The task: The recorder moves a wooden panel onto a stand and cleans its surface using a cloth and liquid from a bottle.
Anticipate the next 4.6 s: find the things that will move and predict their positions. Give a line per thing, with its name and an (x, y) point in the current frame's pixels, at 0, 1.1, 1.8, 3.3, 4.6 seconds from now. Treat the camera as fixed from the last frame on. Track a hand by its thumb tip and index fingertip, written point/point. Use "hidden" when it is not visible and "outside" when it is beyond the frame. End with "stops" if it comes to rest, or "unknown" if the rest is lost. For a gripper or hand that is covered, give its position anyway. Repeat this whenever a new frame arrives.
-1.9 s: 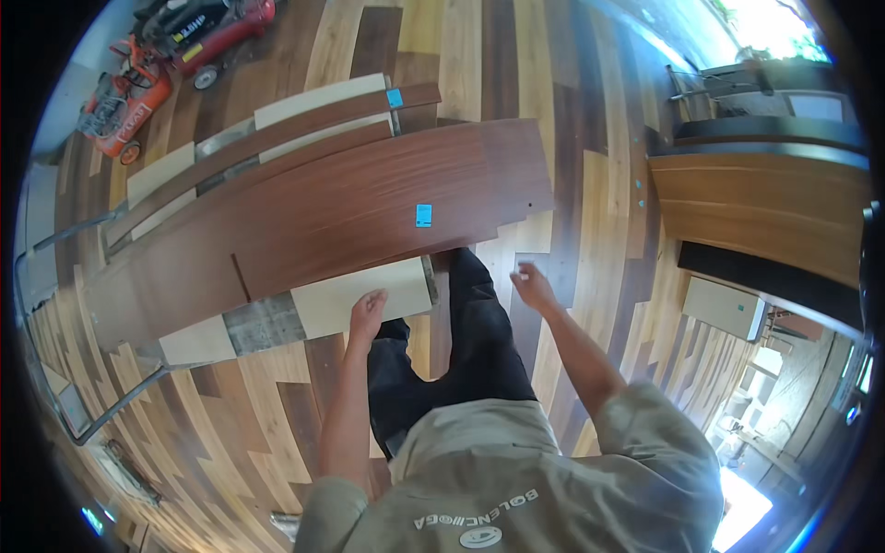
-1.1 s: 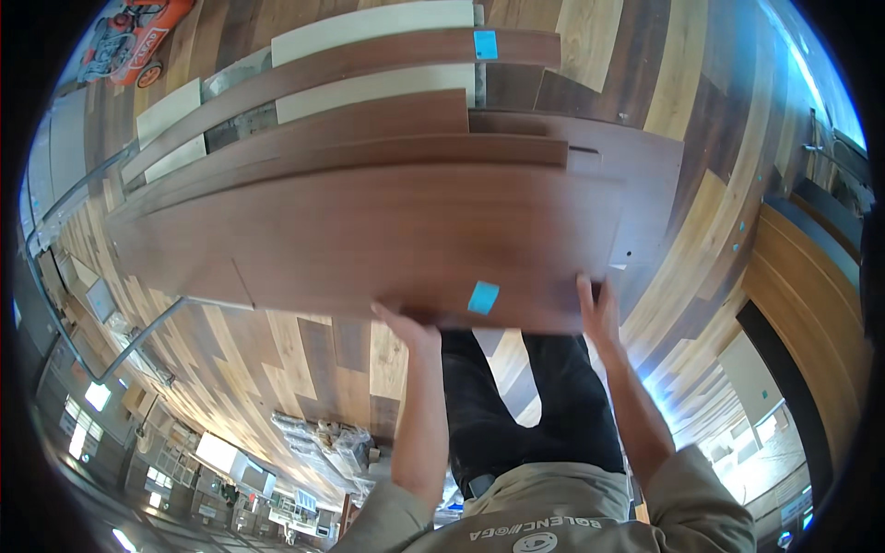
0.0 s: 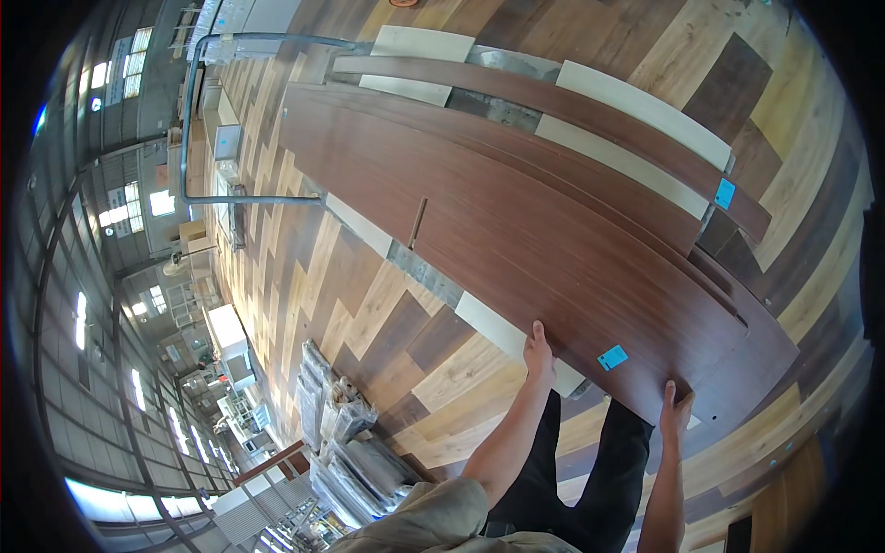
long brown slotted wooden panels: (484, 242) (526, 230) (487, 232) (345, 288) (380, 268)
left hand: (533, 321)/(540, 329) (530, 301)/(527, 305) (520, 304)/(531, 300) (354, 329)/(398, 337) (308, 218)/(325, 214)
right hand: (670, 383)/(684, 386) (659, 386)/(676, 389) (688, 344)/(686, 354) outside/(559, 549) (548, 520)/(555, 520)

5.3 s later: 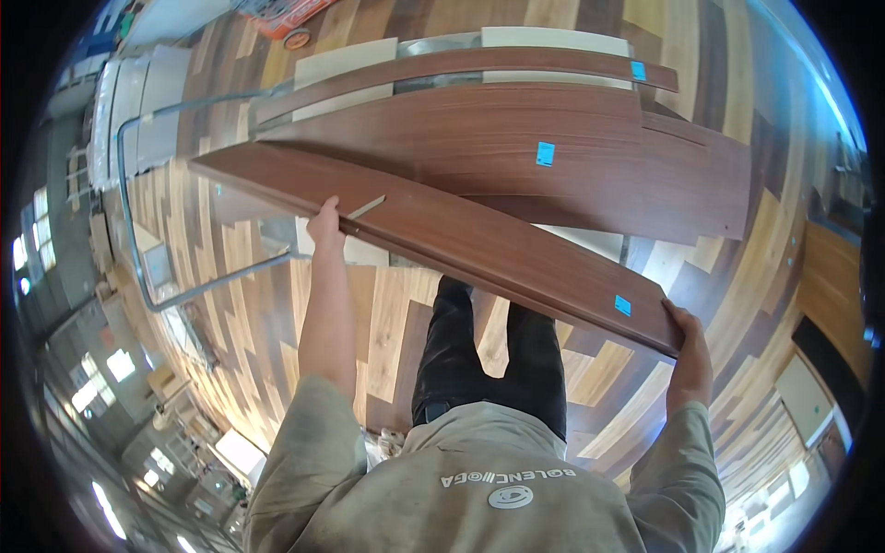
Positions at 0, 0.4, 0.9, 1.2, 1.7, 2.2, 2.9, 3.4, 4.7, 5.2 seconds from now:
long brown slotted wooden panels: (408, 228) (415, 230) (406, 222) (406, 227) (396, 249) (446, 324) (578, 416) (698, 411) hidden hidden
left hand: (335, 196)/(334, 201) (314, 199)/(313, 201) (328, 194)/(325, 196) (335, 196)/(330, 198) (268, 203)/(269, 207) (295, 269)/(299, 265) (482, 327)/(475, 297) (729, 316)/(722, 287) unknown
right hand: (662, 297)/(667, 314) (649, 291)/(656, 309) (584, 244)/(592, 242) (537, 225)/(552, 239) (534, 227)/(556, 246) (602, 341)/(613, 365) (632, 457)/(624, 456) (682, 466)/(675, 465) (849, 297)/(838, 312) unknown

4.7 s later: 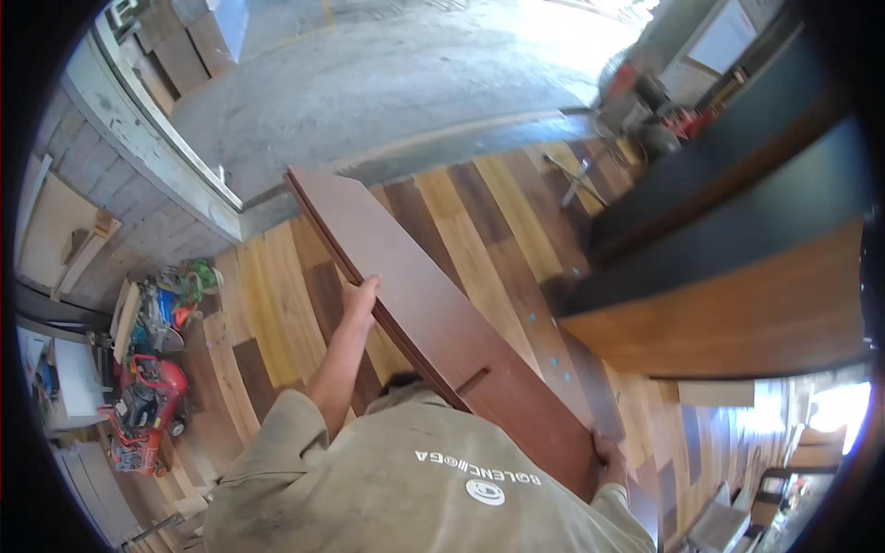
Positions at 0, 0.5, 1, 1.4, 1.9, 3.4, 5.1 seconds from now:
long brown slotted wooden panels: (463, 353) (419, 192) (387, 77) (393, 55) (410, 23) outside outside
left hand: (379, 276)/(373, 277) (336, 135)/(334, 139) (329, 59)/(327, 63) (342, 35)/(338, 40) (362, 14)/(362, 20) outside outside
right hand: (597, 429)/(600, 442) (544, 261)/(555, 285) (474, 101)/(476, 99) (470, 78)/(480, 92) (473, 29)/(478, 38) outside outside

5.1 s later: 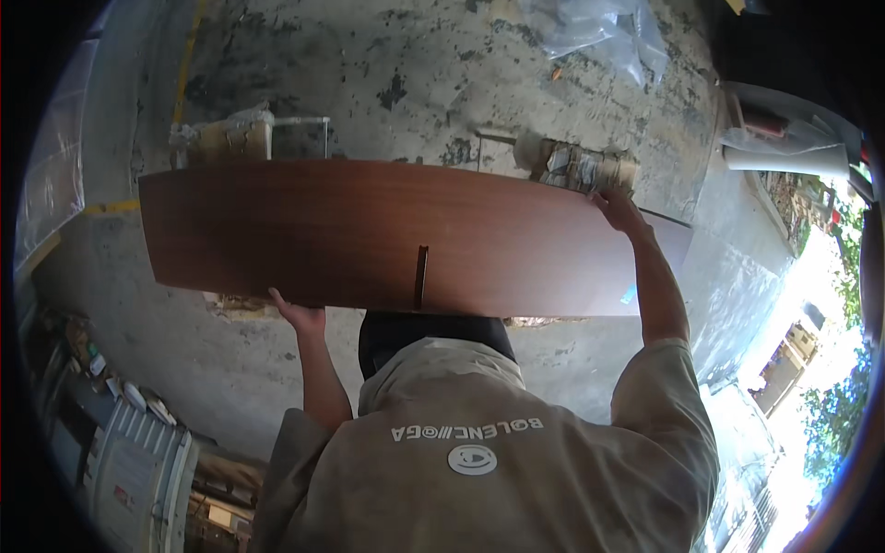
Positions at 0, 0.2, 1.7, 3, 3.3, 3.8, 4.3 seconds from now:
long brown slotted wooden panels: (415, 238) (417, 241) (457, 224) hidden hidden hidden hidden
left hand: (271, 288)/(289, 269) (271, 288)/(293, 268) (379, 274)/(386, 230) (452, 452)/(460, 444) (427, 482)/(432, 477) (419, 482)/(424, 477) (388, 494)/(389, 490)
right hand: (591, 196)/(597, 200) (582, 198)/(592, 203) (420, 389)/(419, 385) (340, 428)/(337, 425) (349, 455)/(345, 451) (345, 492)/(342, 487) (343, 536)/(342, 535)

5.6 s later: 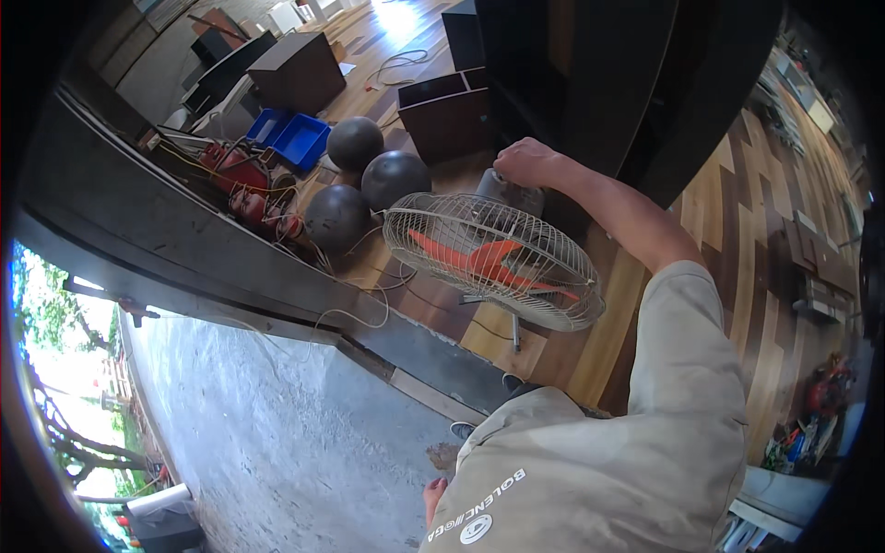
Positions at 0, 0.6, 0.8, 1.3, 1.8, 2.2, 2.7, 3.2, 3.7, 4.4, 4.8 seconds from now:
left hand: (442, 474)/(439, 473) (443, 458)/(439, 456) (444, 461)/(441, 459) (442, 462)/(440, 461) (447, 467)/(444, 467) (459, 487)/(455, 487) (398, 501)/(397, 501) (478, 531)/(488, 530) (368, 552)/(373, 552) outside outside
right hand: (508, 177)/(513, 174) (507, 179)/(511, 175) (508, 181)/(510, 173) (511, 180)/(509, 173) (511, 166)/(508, 155) (540, 455)/(503, 443) (409, 434)/(408, 429) (346, 473)/(347, 469) (316, 475)/(318, 467) (287, 498)/(291, 492) (248, 508)/(249, 504)

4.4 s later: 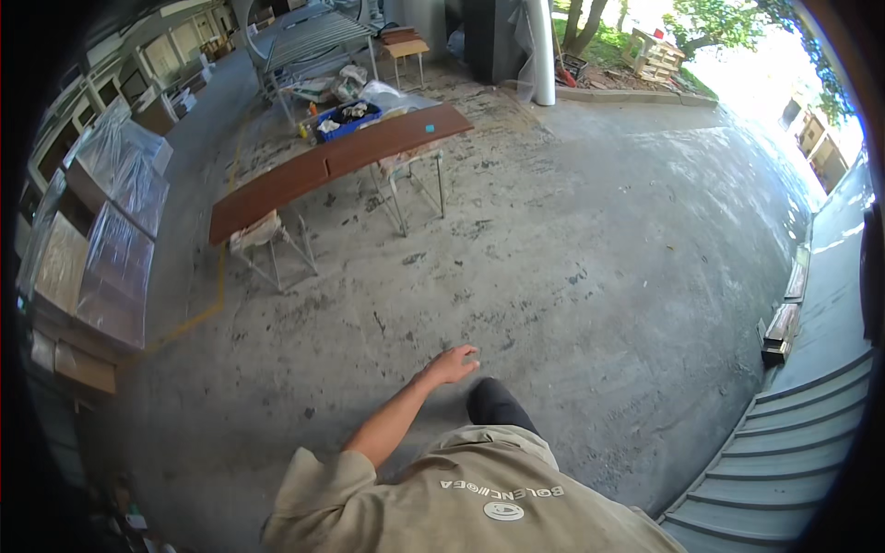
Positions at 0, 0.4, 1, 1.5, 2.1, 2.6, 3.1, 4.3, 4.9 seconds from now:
left hand: (476, 366)/(474, 350) (422, 106)/(413, 77) (392, 26)/(393, 15) outside outside (442, 40)/(438, 38) (423, 54)/(417, 57) (326, 98)/(323, 104) (318, 125)/(317, 130)
right hand: (552, 465)/(554, 475) (560, 324)/(564, 328) (544, 263)/(544, 268) (572, 136)/(573, 138) (564, 107)/(564, 108) (503, 106)/(504, 109) (444, 90)/(449, 92) (342, 97)/(343, 97) (329, 127)/(322, 129)

